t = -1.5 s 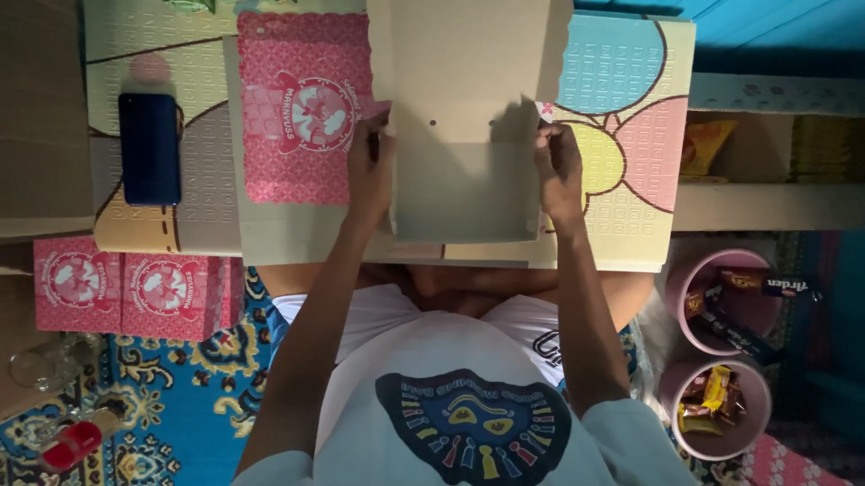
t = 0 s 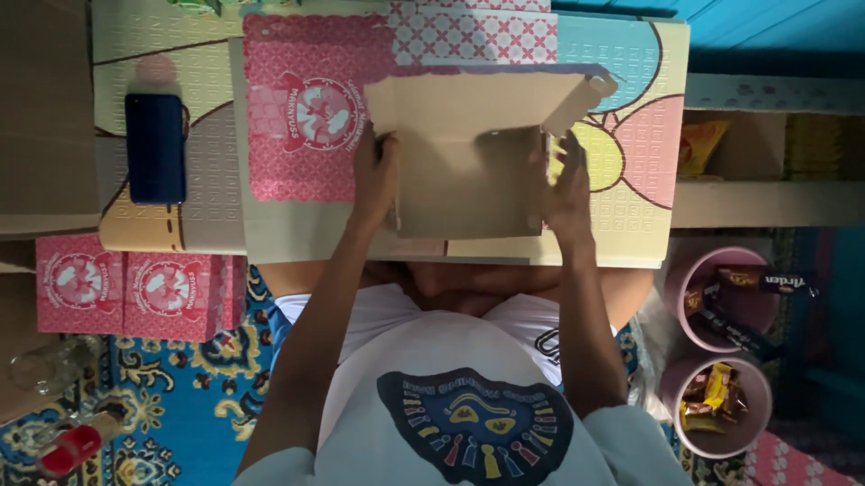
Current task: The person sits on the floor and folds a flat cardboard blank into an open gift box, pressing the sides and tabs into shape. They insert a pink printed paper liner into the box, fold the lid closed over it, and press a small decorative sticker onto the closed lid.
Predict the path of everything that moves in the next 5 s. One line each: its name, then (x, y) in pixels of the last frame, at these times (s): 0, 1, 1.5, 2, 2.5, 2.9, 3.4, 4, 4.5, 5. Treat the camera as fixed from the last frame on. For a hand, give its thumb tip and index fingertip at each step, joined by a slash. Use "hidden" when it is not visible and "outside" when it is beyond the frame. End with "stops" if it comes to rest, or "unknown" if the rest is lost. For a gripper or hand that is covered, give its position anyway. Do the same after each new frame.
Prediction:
pink patterned cardboard gift box: (472, 149) (483, 135) (480, 141) (478, 142) (477, 134) stops
left hand: (397, 141)/(382, 118) (407, 141)/(402, 136) (401, 156)/(398, 163) (400, 163)/(394, 158) (403, 163)/(395, 156) (398, 167)/(395, 158) (404, 167)/(398, 156) (402, 165)/(397, 158) (408, 164)/(402, 155) (410, 163)/(403, 171)
right hand: (531, 158)/(569, 130) (411, 144)/(419, 167) (407, 142)/(425, 167) (412, 143)/(421, 163) (410, 145)/(418, 155) (410, 150)/(420, 156) (416, 151)/(421, 162) (419, 158)/(420, 159) (414, 154)/(412, 154) (420, 153)/(415, 153)

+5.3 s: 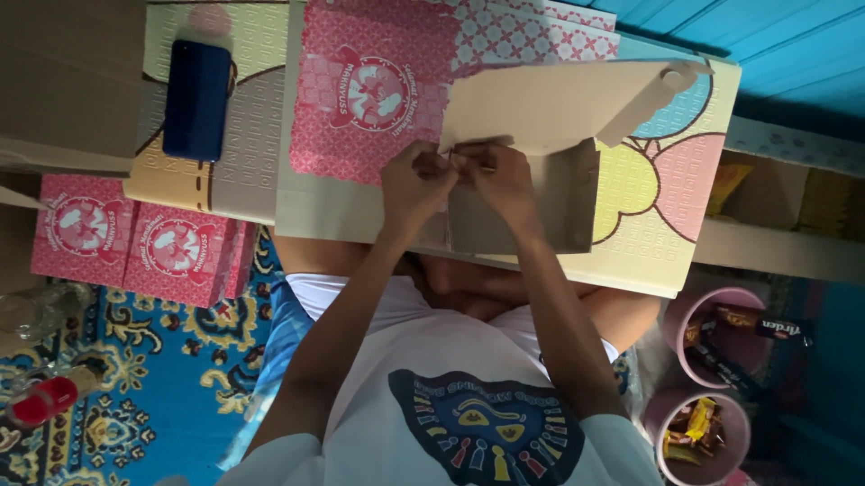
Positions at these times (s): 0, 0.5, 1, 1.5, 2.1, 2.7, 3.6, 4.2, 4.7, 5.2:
pink patterned cardboard gift box: (528, 150) (522, 146) (518, 146) (526, 151) (520, 165) (517, 150) (524, 155) (515, 146) (512, 162) (512, 165)
left hand: (452, 167)/(442, 160) (452, 169)/(426, 130) (447, 164)/(425, 113) (465, 218)/(436, 186) (456, 216)/(444, 197) (439, 156)/(444, 170) (586, 196)/(574, 198) (583, 169)/(572, 168) (576, 173)/(563, 192) (578, 179)/(569, 185)
right hand: (463, 160)/(458, 157) (474, 167)/(467, 165) (543, 219)/(543, 210) (589, 228)/(601, 208) (571, 228)/(579, 211) (568, 229)/(576, 211) (593, 195)/(590, 188) (579, 194)/(577, 192) (580, 192)/(570, 194) (577, 191)/(566, 192)

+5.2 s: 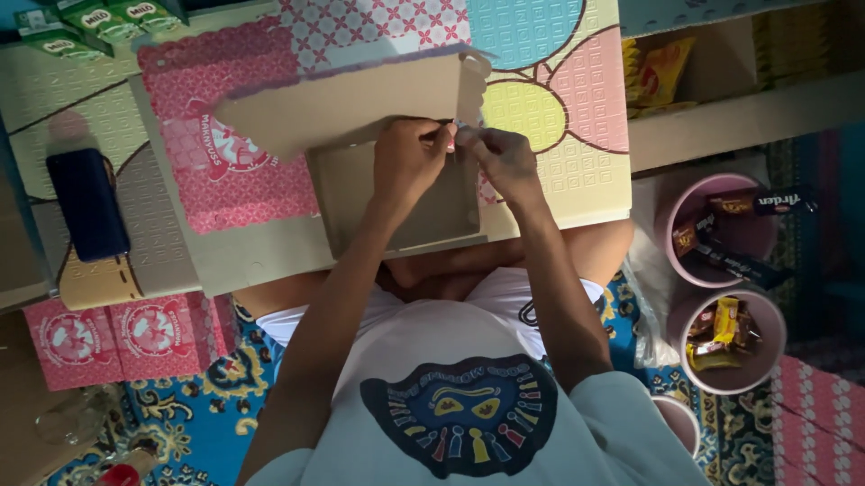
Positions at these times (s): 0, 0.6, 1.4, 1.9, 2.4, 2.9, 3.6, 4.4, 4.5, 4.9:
pink patterned cardboard gift box: (387, 143) (385, 151) (386, 145) (385, 151) (381, 152) (384, 151) (378, 154) (401, 173) (397, 163) (394, 130)
left hand: (448, 133)/(449, 141) (447, 136)/(444, 138) (440, 134)/(448, 145) (446, 144)/(445, 135) (446, 143)/(449, 127) (445, 151)/(452, 130) (449, 160)/(458, 141) (328, 199)/(309, 189) (330, 189)/(300, 159) (337, 172)/(296, 141)
right hand: (465, 141)/(465, 143) (459, 140)/(462, 145) (463, 145)/(464, 148) (468, 149)/(472, 161) (469, 140)/(470, 137) (463, 139)/(464, 139) (456, 141)/(460, 146) (464, 152)/(471, 161) (473, 148)/(472, 155) (474, 137)/(480, 147)

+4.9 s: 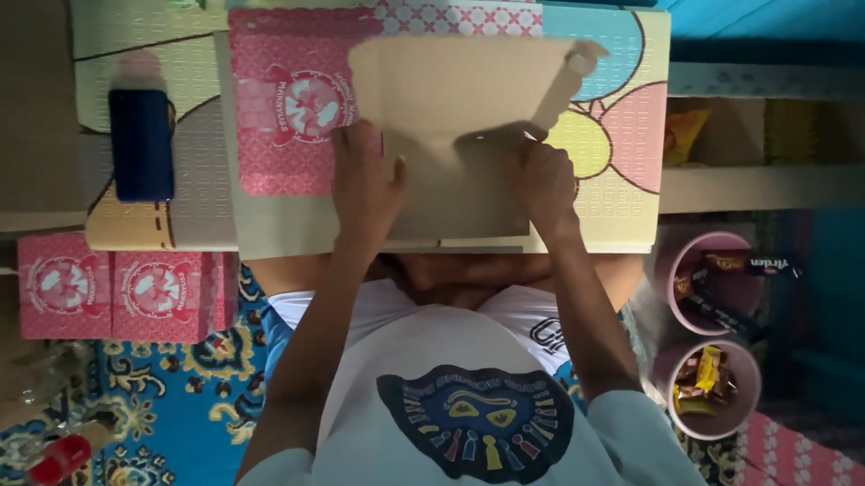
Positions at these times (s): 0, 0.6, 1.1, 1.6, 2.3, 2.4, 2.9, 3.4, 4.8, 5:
pink patterned cardboard gift box: (457, 138) (456, 161) (460, 147) (457, 135) (454, 136) (454, 131) (454, 134) (454, 133) (455, 146) (453, 144)
left hand: (400, 165)/(373, 128) (399, 180)/(334, 140) (401, 177)/(385, 117) (371, 181)/(377, 106) (386, 160)/(360, 114) (376, 155)/(359, 111) (382, 166)/(368, 117) (374, 198)/(369, 117) (401, 138)/(361, 118) (395, 116)/(339, 92)
right hand: (524, 159)/(525, 170) (528, 166)/(528, 149) (524, 172)/(523, 131) (527, 168)/(519, 130) (522, 155)/(525, 133) (525, 157)/(526, 136) (525, 159)/(526, 136) (532, 195)/(519, 124) (520, 180)/(532, 156) (524, 232)/(531, 217)

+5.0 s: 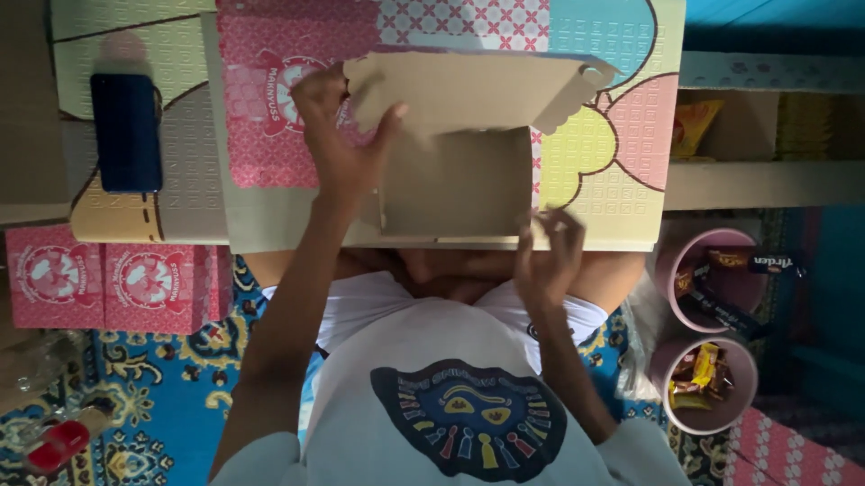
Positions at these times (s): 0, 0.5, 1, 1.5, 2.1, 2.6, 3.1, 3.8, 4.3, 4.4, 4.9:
pink patterned cardboard gift box: (458, 140) (455, 137) (478, 136) (520, 113) (491, 89) (477, 93) (465, 106) (463, 103) stops
left hand: (398, 109)/(340, 82) (383, 62)/(337, 9) (345, 97)/(333, 81) (407, 227)/(401, 224) (465, 214)/(463, 213) (441, 223)/(445, 216) (449, 231)/(444, 223) (442, 219)/(442, 215) (443, 219)/(443, 214) (440, 228)/(441, 224) (443, 218)/(442, 214)
right hand: (527, 231)/(535, 216) (448, 256)/(447, 241) (532, 250)/(539, 226) (613, 151)/(633, 131) (527, 64)/(520, 47) (541, 143)/(527, 150) (482, 223)/(482, 219) (474, 214)/(470, 219) stops

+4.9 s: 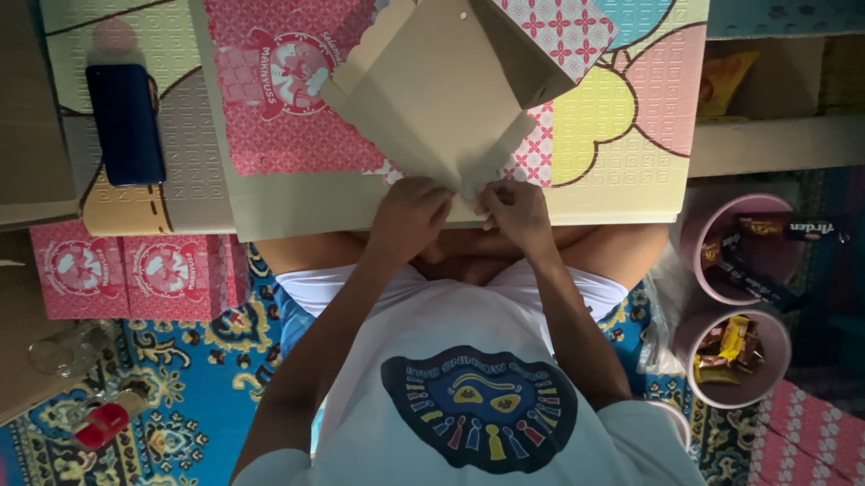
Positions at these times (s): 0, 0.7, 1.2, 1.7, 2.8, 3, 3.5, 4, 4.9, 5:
left hand: (450, 203)/(449, 198) (460, 185)/(464, 179) (458, 183)/(460, 173) (457, 187)/(460, 180) (468, 196)/(465, 182) (465, 187)/(461, 182) (462, 186)/(460, 184) (455, 189)/(458, 189) (458, 181)/(449, 188) (453, 177)/(447, 187)
right hand: (484, 195)/(483, 195) (480, 194)/(481, 190) (477, 191)/(477, 190) (475, 187)/(471, 194) (482, 190)/(474, 200) (484, 188)/(485, 179) (471, 180)/(469, 177) (469, 180)/(470, 177) (480, 171)/(480, 157) (475, 168)/(475, 151)

